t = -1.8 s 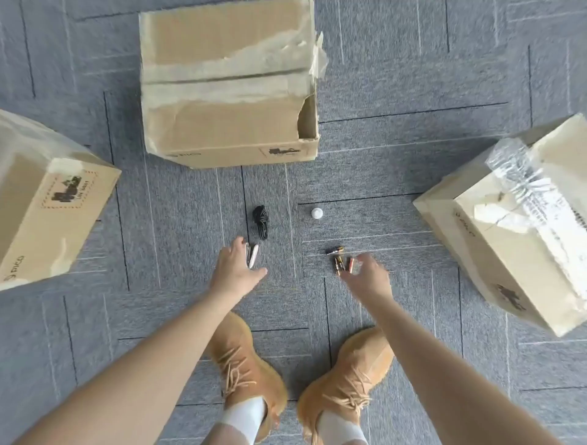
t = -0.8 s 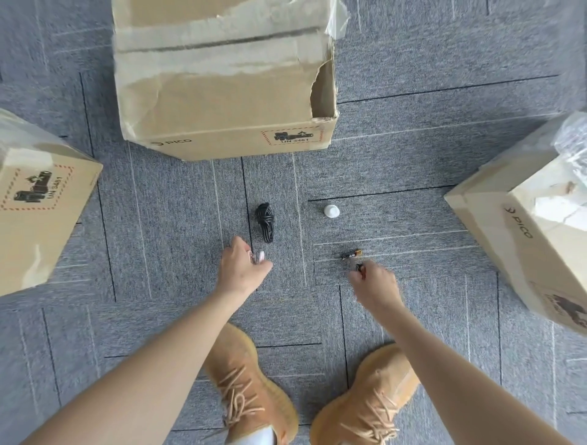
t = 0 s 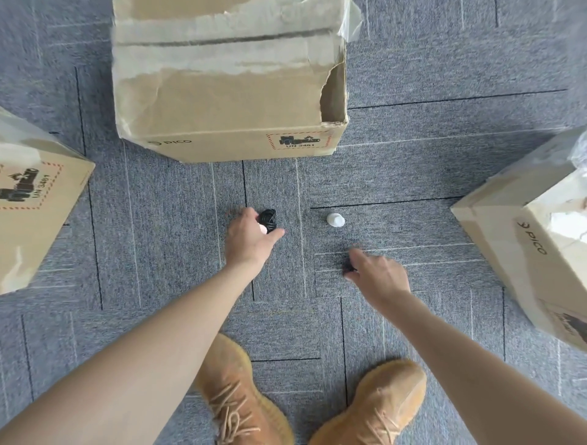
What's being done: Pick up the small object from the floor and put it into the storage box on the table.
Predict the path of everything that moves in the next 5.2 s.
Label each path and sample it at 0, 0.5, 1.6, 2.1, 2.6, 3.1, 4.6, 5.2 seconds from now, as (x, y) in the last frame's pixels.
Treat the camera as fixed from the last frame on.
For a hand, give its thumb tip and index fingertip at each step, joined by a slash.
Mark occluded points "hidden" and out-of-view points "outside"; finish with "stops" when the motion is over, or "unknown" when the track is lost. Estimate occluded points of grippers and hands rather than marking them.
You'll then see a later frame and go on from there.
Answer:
black coiled cable: (268, 220) (267, 234) outside hidden hidden hidden hidden hidden
small pink and white stapler: (262, 229) (259, 237) outside hidden hidden hidden hidden hidden
left hand: (284, 228)/(259, 221) (278, 244)/(261, 234) outside unknown
right hand: (346, 268)/(354, 261) (356, 244)/(356, 249) unknown

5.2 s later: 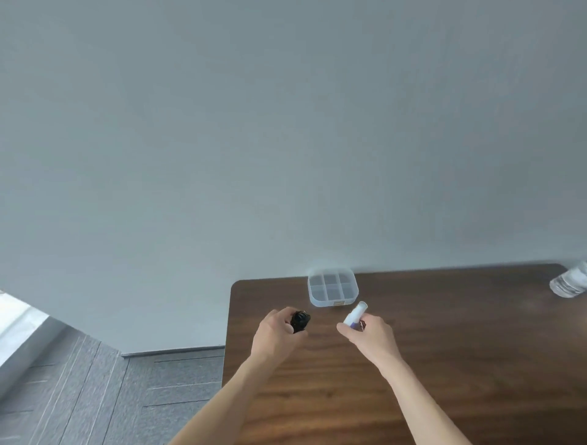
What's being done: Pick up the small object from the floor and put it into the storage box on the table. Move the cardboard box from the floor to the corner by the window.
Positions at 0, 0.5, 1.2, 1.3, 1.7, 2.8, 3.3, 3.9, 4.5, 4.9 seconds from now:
black coiled cable: (299, 321) (315, 271) (315, 276) (315, 277) (314, 276) (314, 274) (314, 274) (314, 274) hidden hidden
small white and purple bottle: (355, 316) (338, 273) (334, 277) (332, 277) (333, 277) (333, 276) (333, 276) (333, 276) hidden hidden
left hand: (308, 333)/(304, 317) (323, 272)/(315, 265) (322, 275)/(314, 270) (322, 277)/(315, 270) (312, 280)/(305, 273) (319, 292)/(317, 282) (313, 299)/(310, 287) (247, 370)/(240, 364) outside unknown
right hand: (340, 327)/(349, 335) (338, 272)/(341, 278) (328, 277)/(334, 277) (327, 276)/(334, 277) (329, 277)/(338, 277) (331, 293)/(330, 285) (336, 290)/(334, 291) (281, 337)/(280, 334) outside unknown

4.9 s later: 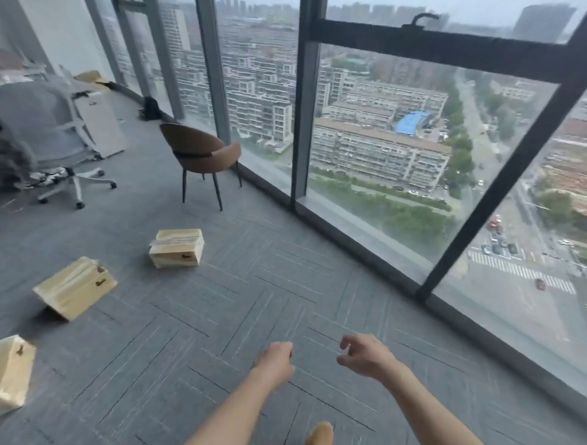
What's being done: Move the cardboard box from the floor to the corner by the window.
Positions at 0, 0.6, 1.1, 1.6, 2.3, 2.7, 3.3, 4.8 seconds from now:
cardboard box with loose clear tape: (177, 248) (177, 248) (177, 248) (177, 248) (177, 248) (177, 248) (182, 244) (297, 106)
left hand: (290, 366)/(290, 360) (183, 257)/(179, 256) (138, 218)/(137, 218) (141, 188)/(141, 189) (155, 237)/(154, 237) (160, 264)/(154, 264) (164, 259)/(161, 259) (274, 114)/(278, 107)
right hand: (338, 358)/(341, 350) (217, 243)/(219, 242) (174, 210)/(178, 211) (167, 186)/(172, 188) (180, 234)/(188, 236) (186, 258)/(199, 256) (185, 251)/(196, 253) (282, 117)/(297, 121)

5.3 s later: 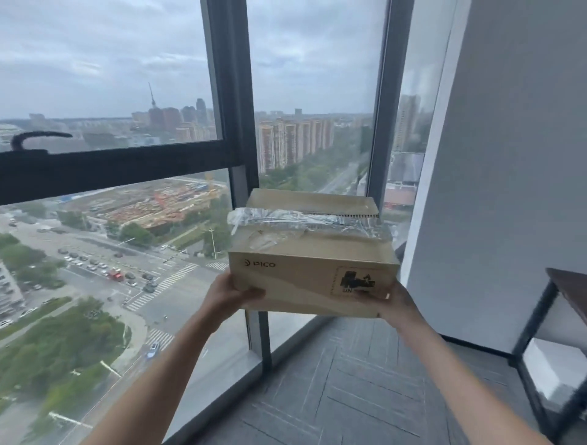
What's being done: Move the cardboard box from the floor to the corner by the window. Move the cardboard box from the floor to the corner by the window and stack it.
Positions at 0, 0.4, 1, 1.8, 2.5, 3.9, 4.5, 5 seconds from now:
cardboard box with loose clear tape: (312, 252) (354, 209) (382, 195) (373, 215) (375, 277) (378, 289) (379, 267) (379, 267)
left hand: (263, 296)/(260, 276) (323, 231)/(320, 224) (359, 210)/(358, 205) (360, 222)/(356, 227) (361, 286)/(358, 284) (364, 300)/(359, 296) (365, 282)/(362, 282) (381, 246)/(380, 247)
right hand: (353, 293)/(364, 273) (379, 227)/(390, 223) (400, 208)/(408, 203) (384, 226)/(391, 226) (383, 290)/(389, 290) (385, 306)/(391, 307) (382, 289)/(387, 292) (396, 246)/(399, 249)

